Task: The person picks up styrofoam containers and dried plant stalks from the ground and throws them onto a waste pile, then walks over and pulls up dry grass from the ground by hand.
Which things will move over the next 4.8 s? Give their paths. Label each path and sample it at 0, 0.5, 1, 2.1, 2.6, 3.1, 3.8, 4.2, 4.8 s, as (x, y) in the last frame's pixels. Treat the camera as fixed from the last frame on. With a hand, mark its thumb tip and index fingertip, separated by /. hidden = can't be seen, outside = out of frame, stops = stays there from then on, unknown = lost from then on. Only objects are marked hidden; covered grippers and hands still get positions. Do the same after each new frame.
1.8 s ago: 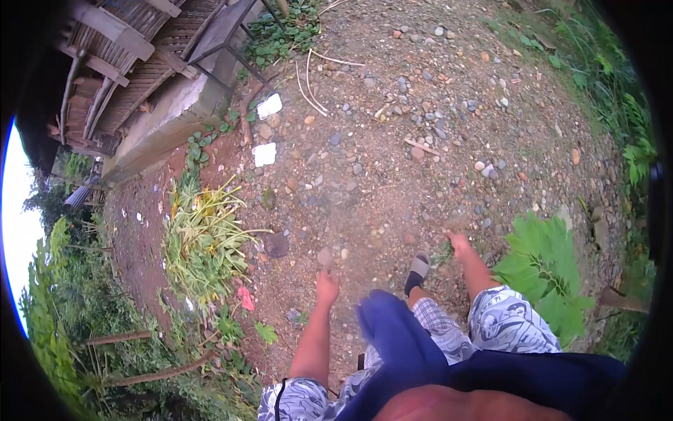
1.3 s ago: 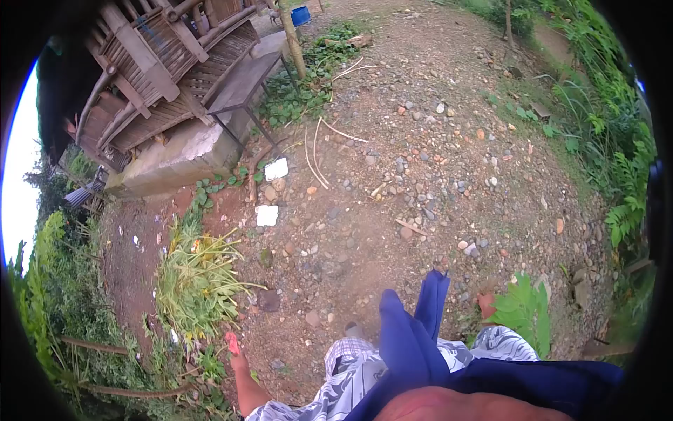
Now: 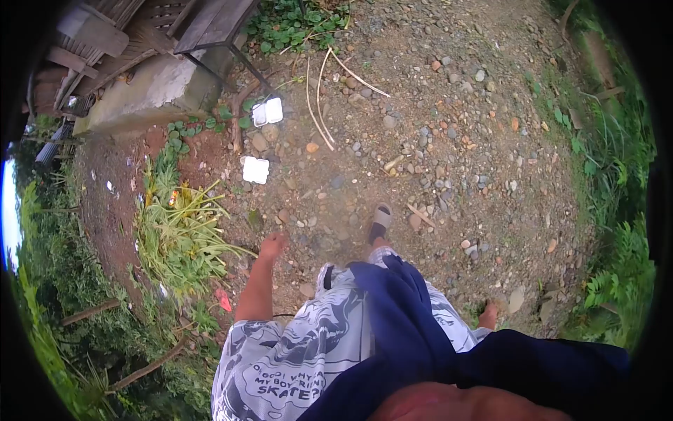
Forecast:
long pale dried stalk: (310, 107) (310, 107) (310, 107) (302, 98) (218, 180) (226, 195) (236, 210) (241, 210) (246, 210)
curved pale dried stalk: (319, 97) (319, 97) (319, 97) (301, 93) (224, 157) hidden hidden hidden hidden
slightly bent pale dried stalk: (357, 78) (357, 78) (357, 78) (354, 74) (271, 80) (183, 201) hidden hidden hidden
left hand: (283, 233)/(286, 234) (275, 185)/(275, 187) (291, 119)/(288, 122) (309, 132)/(305, 133) (230, 209)/(232, 211) (172, 212)/(161, 220) (258, 179)/(261, 185) (263, 170)/(266, 172) (258, 165)/(261, 169)
right hand: (490, 297)/(486, 298) (437, 92)/(438, 95) (370, 63)/(377, 65) (374, 79)/(377, 76) (262, 79)/(262, 78) (150, 178)/(143, 176) (266, 106)/(270, 99) (272, 101)/(274, 100) (258, 102)/(260, 99)

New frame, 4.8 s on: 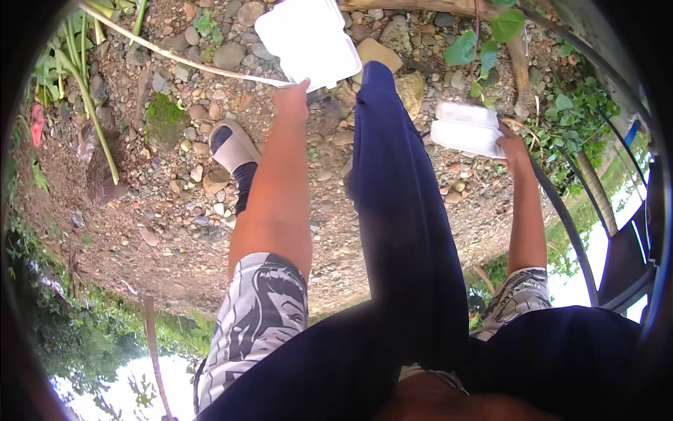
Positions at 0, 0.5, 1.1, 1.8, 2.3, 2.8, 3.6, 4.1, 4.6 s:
white styrofoam clamshell container: (308, 40) (247, 34) hidden outside outside outside outside hidden hidden
white styrofoam clamshell container: (467, 129) (385, 4) hidden hidden hidden hidden hidden hidden hidden
long pale dried stalk: (177, 58) (145, 10) hidden hidden hidden hidden hidden hidden hidden
left hand: (309, 80)/(300, 83) (216, 46)/(223, 45) (51, 202)/(75, 200) (312, 227)/(260, 167) (513, 292)/(519, 277) (533, 246)/(535, 234) (559, 198)/(561, 192) unknown
right hand: (498, 141)/(497, 126) outside (397, 169)/(419, 131) (359, 335)/(358, 331) (419, 325)/(419, 321) (474, 307)/(475, 303) (542, 229)/(543, 226) unknown

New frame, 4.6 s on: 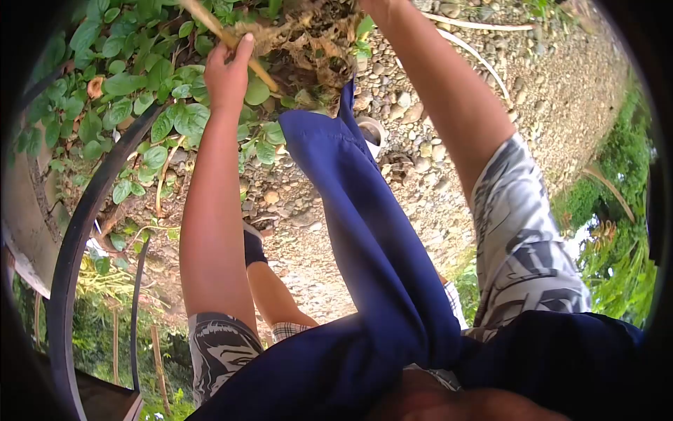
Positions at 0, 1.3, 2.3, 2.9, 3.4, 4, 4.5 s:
bunch of long brown dried stalks: (216, 28) (246, 67) (172, 95) (145, 140) (138, 148) (138, 191) (133, 355)
bunch of pale stalks with withered leaves: (321, 37) (428, 74) (426, 85) (443, 96) (445, 133) (434, 125) (548, 201)
left hand: (249, 43)/(244, 49) (269, 161)/(269, 160) (181, 151)/(174, 146) (171, 221)/(163, 217) (171, 235)/(162, 229) (160, 297)/(145, 289) outside/(137, 416)
right hand: outside (429, 85)/(427, 96) (425, 29)/(416, 15) (456, 67)/(461, 72) (428, 149)/(428, 112) (440, 136)/(437, 128) (547, 255)/(548, 242)

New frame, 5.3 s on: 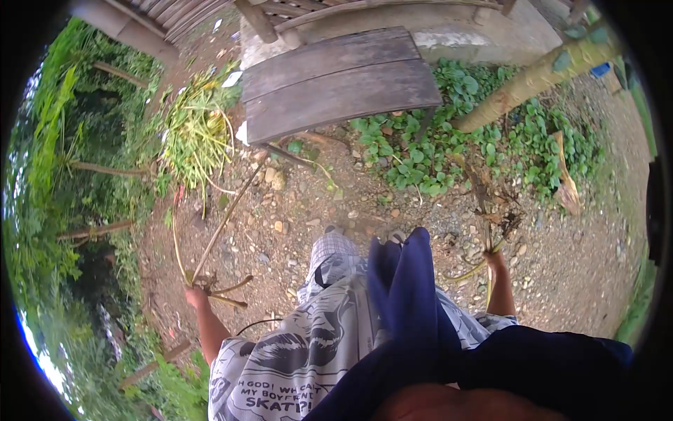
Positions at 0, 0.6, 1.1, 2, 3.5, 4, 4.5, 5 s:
bunch of long brown dried stalks: (219, 229) (226, 324) (205, 319) hidden hidden hidden hidden hidden
bunch of pale stalks with withered leaves: (491, 232) (365, 197) (223, 190) hidden hidden hidden hidden hidden
left hand: (194, 284)/(189, 282) (233, 351)/(232, 352) (212, 333)/(213, 334) (182, 300)/(183, 309) (292, 336)/(297, 333) (254, 366)/(261, 362) (254, 365)/(263, 358) (257, 359)/(264, 349)
right hand: (483, 251)/(485, 251) (374, 217)/(380, 209) (226, 201)/(232, 195) (167, 185)/(165, 181) (185, 309)/(187, 307) (192, 335)/(195, 334) (200, 325)/(201, 323) (193, 339)/(195, 337)

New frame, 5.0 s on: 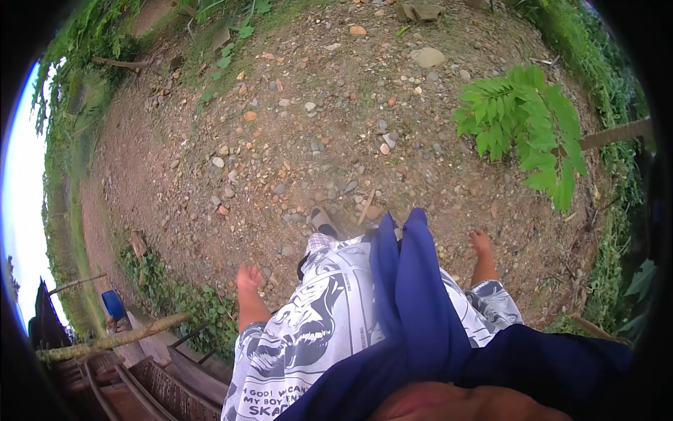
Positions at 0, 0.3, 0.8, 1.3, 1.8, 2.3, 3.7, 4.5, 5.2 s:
left hand: (241, 263)/(245, 266) (248, 263)/(251, 264) (256, 274)/(261, 273) (235, 235)/(237, 237) (196, 182)/(199, 181) (191, 199)/(198, 200) (134, 167)/(140, 166) (117, 184)/(120, 184) (103, 186)/(106, 186)
right hand: (472, 232)/(472, 230) (474, 237)/(473, 235) (446, 206)/(444, 207) (360, 146)/(360, 146) (313, 98)/(314, 100) (269, 44)/(270, 45) (175, 61)/(177, 60) (147, 99)/(148, 99) (109, 128)/(111, 128)

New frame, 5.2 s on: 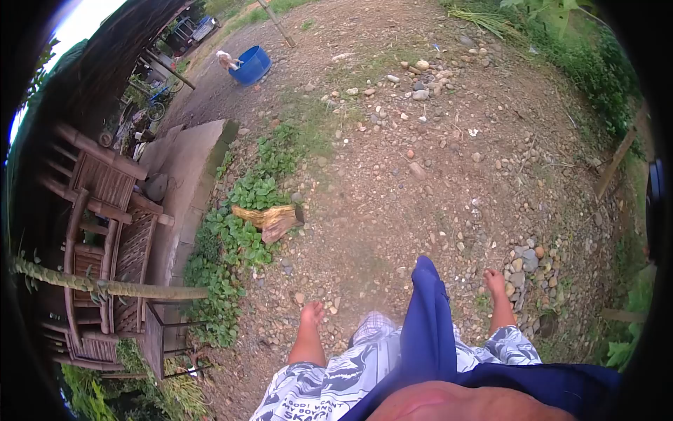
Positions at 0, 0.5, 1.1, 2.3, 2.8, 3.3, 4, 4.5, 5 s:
left hand: (312, 301)/(316, 301) (314, 285)/(320, 287) (321, 119)/(322, 123) (301, 156)/(304, 156) (313, 140)/(314, 144) (327, 127)/(328, 130) (333, 134)/(332, 134) (324, 136)/(323, 136) (324, 134)/(323, 133)
right hand: (485, 273)/(486, 270) (448, 187)/(445, 190) (485, 176)/(487, 178) (391, 57)/(393, 59) (362, 65)/(363, 66) (361, 96)/(363, 98) (357, 123)/(359, 123) (361, 122)/(363, 122) (358, 117)/(359, 114)

